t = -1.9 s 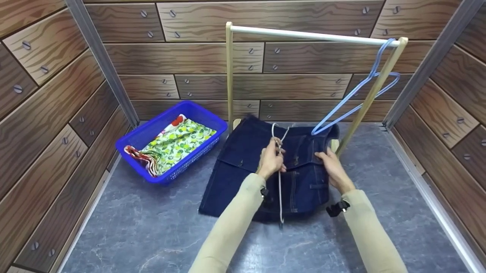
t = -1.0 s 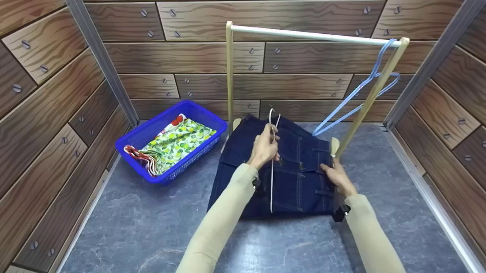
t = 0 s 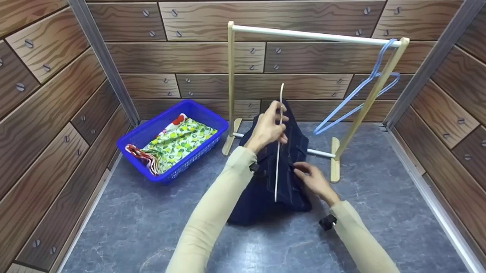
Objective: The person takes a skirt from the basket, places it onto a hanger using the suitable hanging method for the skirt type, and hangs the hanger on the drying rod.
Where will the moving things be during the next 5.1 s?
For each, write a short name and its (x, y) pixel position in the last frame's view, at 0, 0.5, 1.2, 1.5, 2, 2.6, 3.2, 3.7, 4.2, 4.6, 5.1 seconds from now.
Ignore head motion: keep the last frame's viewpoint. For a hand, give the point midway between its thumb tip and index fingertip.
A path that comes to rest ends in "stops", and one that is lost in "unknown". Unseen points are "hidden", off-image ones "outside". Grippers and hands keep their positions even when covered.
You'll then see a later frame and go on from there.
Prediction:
dark denim skirt: (272, 168) (269, 167) (267, 164) (268, 163) (274, 158) (282, 140) (298, 124) (300, 115) (302, 114) (322, 122) (329, 123)
white hanger: (279, 136) (278, 129) (288, 125) (293, 119) (296, 109) (307, 97) (322, 85) (322, 76) (330, 77) (346, 79) (362, 78)
left hand: (290, 124) (289, 117) (298, 115) (297, 115) (288, 142) (291, 167) (294, 174) (292, 167) (290, 164) (295, 166) (303, 169)
right hand: (300, 169) (289, 166) (287, 170) (290, 168) (295, 162) (303, 153) (305, 140) (303, 129) (307, 124) (319, 126) (331, 124)

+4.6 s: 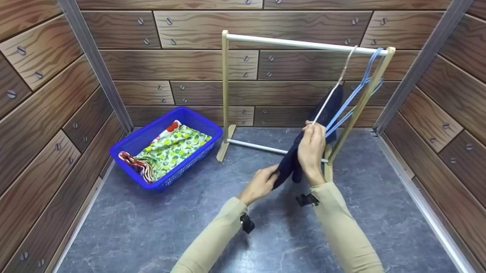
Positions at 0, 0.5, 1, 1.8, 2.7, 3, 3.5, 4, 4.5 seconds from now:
dark denim skirt: (315, 127) (322, 130) (326, 128) (329, 134) (335, 138) stops
white hanger: (337, 86) (352, 85) (358, 87) (361, 88) (360, 92) stops
blue hanger: (355, 96) (355, 96) (355, 96) (365, 95) stops
left hand: (289, 171) (298, 174) (304, 177) (308, 183) (286, 179) (273, 175) (252, 171) (220, 160) (191, 160)
right hand: (311, 132) (323, 130) (334, 131) (348, 124) (351, 126) (354, 129) (365, 132) (366, 126) (362, 110)

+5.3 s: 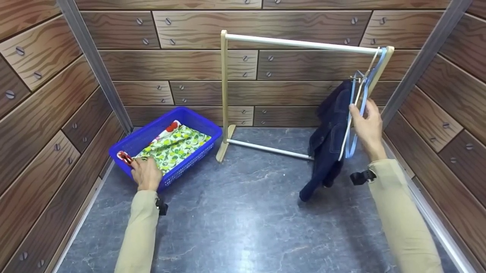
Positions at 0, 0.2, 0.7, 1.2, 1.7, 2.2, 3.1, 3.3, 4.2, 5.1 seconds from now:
lemon print skirt: (173, 149) (173, 149) (174, 149) (174, 148) (172, 148) (168, 134) (198, 120) (215, 130) (218, 157) (257, 173)
left hand: (165, 170) (167, 171) (171, 167) (164, 172) (165, 154) (167, 123) (194, 107) (220, 112) (261, 151) (256, 192)
right hand: (359, 106) (358, 107) (358, 108) (359, 108) (360, 108) (365, 105) (308, 130) (289, 146) (267, 155) (296, 147)

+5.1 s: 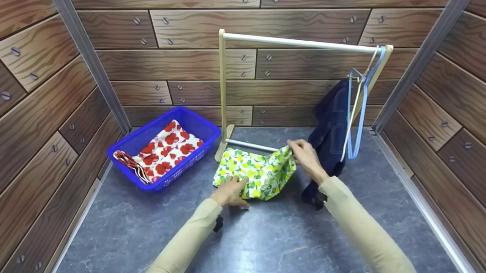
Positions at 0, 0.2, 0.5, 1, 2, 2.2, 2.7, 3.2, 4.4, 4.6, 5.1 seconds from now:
lemon print skirt: (257, 173) (261, 173) (264, 173) (271, 175) (268, 183) (268, 182) (271, 179) (270, 164) (271, 168) (273, 168) (268, 171)
left hand: (256, 192) (250, 190) (247, 189) (244, 176) (238, 190) (234, 181) (234, 156) (239, 129) (239, 175) (241, 163) (238, 178)
right hand: (295, 146) (301, 148) (305, 153) unknown

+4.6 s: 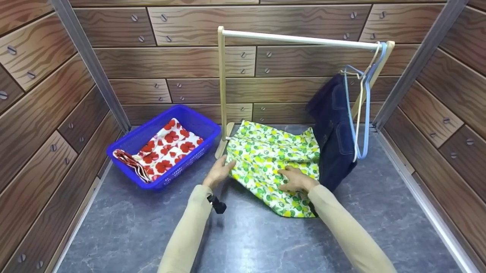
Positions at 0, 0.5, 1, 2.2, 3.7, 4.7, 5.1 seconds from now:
left hand: (241, 161) (238, 176) (235, 178) unknown
right hand: (283, 181) (281, 182) (279, 183) (283, 182) (309, 137) (358, 117) (366, 116)

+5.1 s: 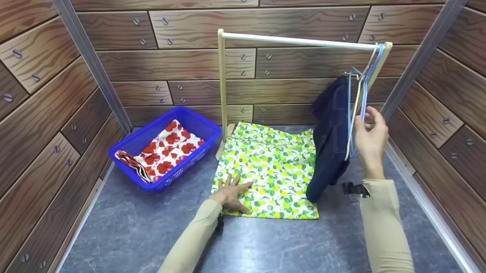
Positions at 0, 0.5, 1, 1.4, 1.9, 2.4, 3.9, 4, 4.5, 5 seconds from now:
blue hanger: (365, 97) (366, 97) (369, 94) (370, 97) (371, 106) (371, 115) (383, 138) (381, 139) (352, 138) (337, 139)
right hand: (365, 117) (369, 116) (370, 116) (369, 126) (371, 128) (370, 131) (396, 156) (394, 157) (373, 153) (354, 149)

